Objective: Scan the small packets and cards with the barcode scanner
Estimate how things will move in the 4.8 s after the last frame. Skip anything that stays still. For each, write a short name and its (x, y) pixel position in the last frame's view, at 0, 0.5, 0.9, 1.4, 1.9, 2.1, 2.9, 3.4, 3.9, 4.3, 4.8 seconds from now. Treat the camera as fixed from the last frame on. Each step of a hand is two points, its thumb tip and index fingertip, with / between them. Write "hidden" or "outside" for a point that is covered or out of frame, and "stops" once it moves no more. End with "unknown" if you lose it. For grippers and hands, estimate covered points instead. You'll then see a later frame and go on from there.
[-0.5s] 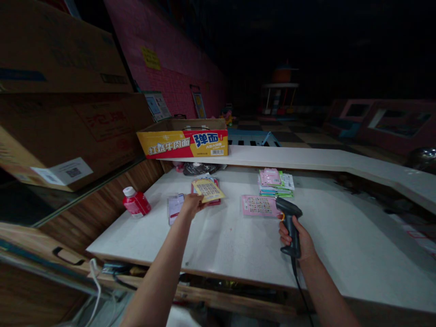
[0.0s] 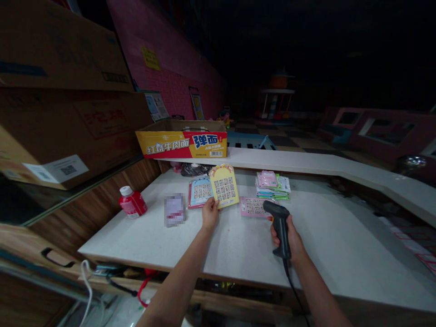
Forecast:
black barcode scanner: (280, 226) (251, 232) (253, 234) (253, 234) (250, 229) (249, 228) (249, 224) (288, 223) (293, 222) stops
yellow sticker card: (223, 186) (226, 188) (226, 188) (226, 188) (226, 188) (225, 188) (225, 187) (225, 187) (251, 201) (259, 205) (261, 203)
left hand: (221, 200)/(219, 201) (220, 202)/(219, 206) (219, 203)/(218, 207) (218, 204)/(219, 206) (218, 203)/(219, 205) (219, 203)/(219, 205) (220, 202)/(219, 204) (221, 200)/(217, 200) (234, 192)/(234, 194) (243, 195)/(242, 191) (252, 215)/(248, 204)
right hand: (287, 215)/(269, 219) (251, 225)/(245, 229) (254, 226)/(248, 233) (255, 227)/(248, 233) (251, 222)/(247, 229) (250, 220)/(246, 228) (251, 215)/(245, 223) (289, 218)/(282, 224) (295, 216)/(290, 225) (295, 216)/(289, 221) (294, 216)/(288, 221)

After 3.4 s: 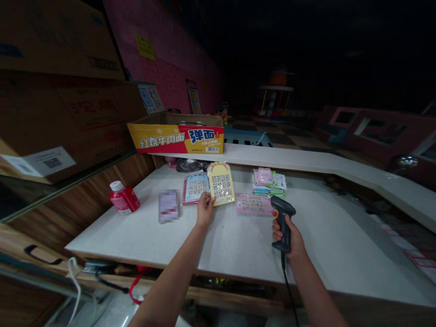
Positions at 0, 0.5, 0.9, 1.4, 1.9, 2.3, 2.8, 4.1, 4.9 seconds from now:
black barcode scanner: (283, 221) (288, 220) (288, 219) (287, 220) (286, 221) (287, 223) (286, 222) (247, 227) (242, 223)
yellow sticker card: (221, 183) (247, 198) (255, 203) stops
blue sticker card: (196, 187) (196, 187) (196, 187) (196, 187) (198, 186) (196, 187) (211, 181) (219, 184) (218, 183)
left hand: (216, 197)/(212, 197) (230, 189)/(230, 191) (239, 192)/(238, 188) (247, 212)/(244, 202) (203, 192)/(190, 187) (195, 195)/(183, 190) (211, 194)/(208, 191) (215, 200)/(216, 197) (217, 199)/(215, 197)
right hand: (284, 215)/(277, 221) (290, 213)/(285, 223) (290, 213)/(284, 219) (289, 213)/(283, 219) (287, 216)/(281, 219) (287, 216)/(283, 222) (285, 215)/(279, 219) (238, 225)/(241, 229) (233, 220)/(238, 225)

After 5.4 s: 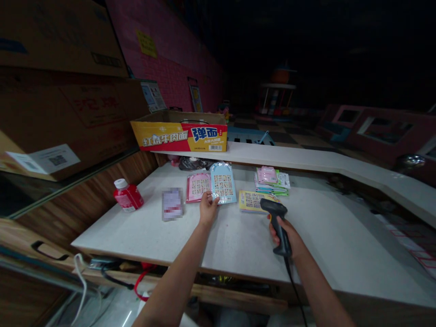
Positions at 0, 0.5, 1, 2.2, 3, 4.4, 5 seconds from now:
black barcode scanner: (277, 223) (286, 223) (286, 220) (285, 221) (286, 222) (254, 226) (275, 222)
blue sticker card: (223, 183) (236, 193) (257, 199) (260, 202) stops
pink sticker card: (199, 186) (199, 186) (199, 186) (203, 184) (201, 186) (226, 184) (225, 183)
left hand: (221, 197)/(214, 195) (217, 191)/(215, 191) (241, 185)/(238, 192) (210, 190)/(202, 185) (202, 189)/(197, 189) (222, 198)/(221, 196) (223, 197)/(221, 195)
right hand: (276, 217)/(269, 219) (286, 216)/(279, 219) (286, 215)/(279, 218) (285, 215)/(278, 218) (285, 216)/(278, 217) (246, 221)/(250, 227) (272, 215)/(266, 217)

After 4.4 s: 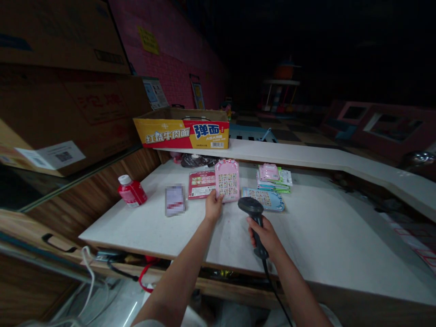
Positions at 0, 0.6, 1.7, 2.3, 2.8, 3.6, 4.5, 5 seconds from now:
black barcode scanner: (255, 223) (276, 218) (289, 216) stops
pink sticker card: (228, 181) (227, 180) (263, 191) (271, 191) (272, 190) (267, 194) stops
left hand: (223, 195)/(223, 193) (224, 194)/(223, 192) (240, 179)/(235, 185) (249, 206)/(244, 195) (246, 202)/(241, 192) (203, 193)/(189, 187) (196, 191)/(189, 193) (189, 185)/(189, 189)
right hand: (247, 217)/(251, 223) (273, 212)/(267, 214) (291, 209)/(281, 212) (291, 209)/(284, 215) (289, 210)/(281, 212) (288, 213)/(281, 215) stops

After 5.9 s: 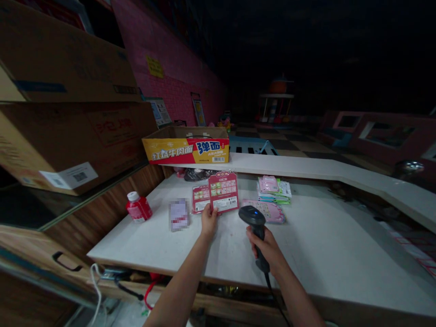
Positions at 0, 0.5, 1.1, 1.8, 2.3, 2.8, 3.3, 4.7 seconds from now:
black barcode scanner: (257, 232) (258, 232) (252, 224) (254, 223) (284, 230) (289, 230) (294, 228) (290, 231)
red sticker packet: (223, 192) (224, 193) (224, 192) (224, 192) (224, 191) (254, 201) (259, 208) (263, 214)
right hand: (247, 230)/(249, 230) (247, 228)/(251, 232) (242, 220)/(247, 225) (246, 218)/(249, 222) (284, 225)/(278, 228) (290, 225)/(283, 225) (299, 225)/(292, 229) (290, 227)/(288, 232)

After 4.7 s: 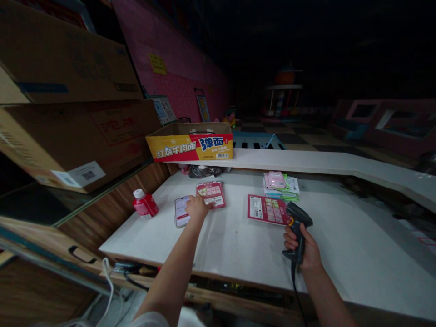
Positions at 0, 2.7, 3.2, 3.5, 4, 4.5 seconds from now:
black barcode scanner: (298, 229) (256, 236) (249, 228) (250, 228) (274, 233) (304, 232)
red sticker packet: (211, 195) (220, 189) (220, 189) (221, 189) (219, 189) (248, 210)
left hand: (215, 201)/(200, 198) (214, 206)/(212, 205) (214, 206)/(212, 204) (214, 206)/(212, 205) (214, 204)/(213, 201) (230, 190)/(231, 199)
right hand: (298, 225)/(295, 230) (246, 230)/(250, 237) (239, 222)/(245, 231) (241, 223)/(245, 229) (269, 227)/(266, 228) (305, 227)/(300, 232)

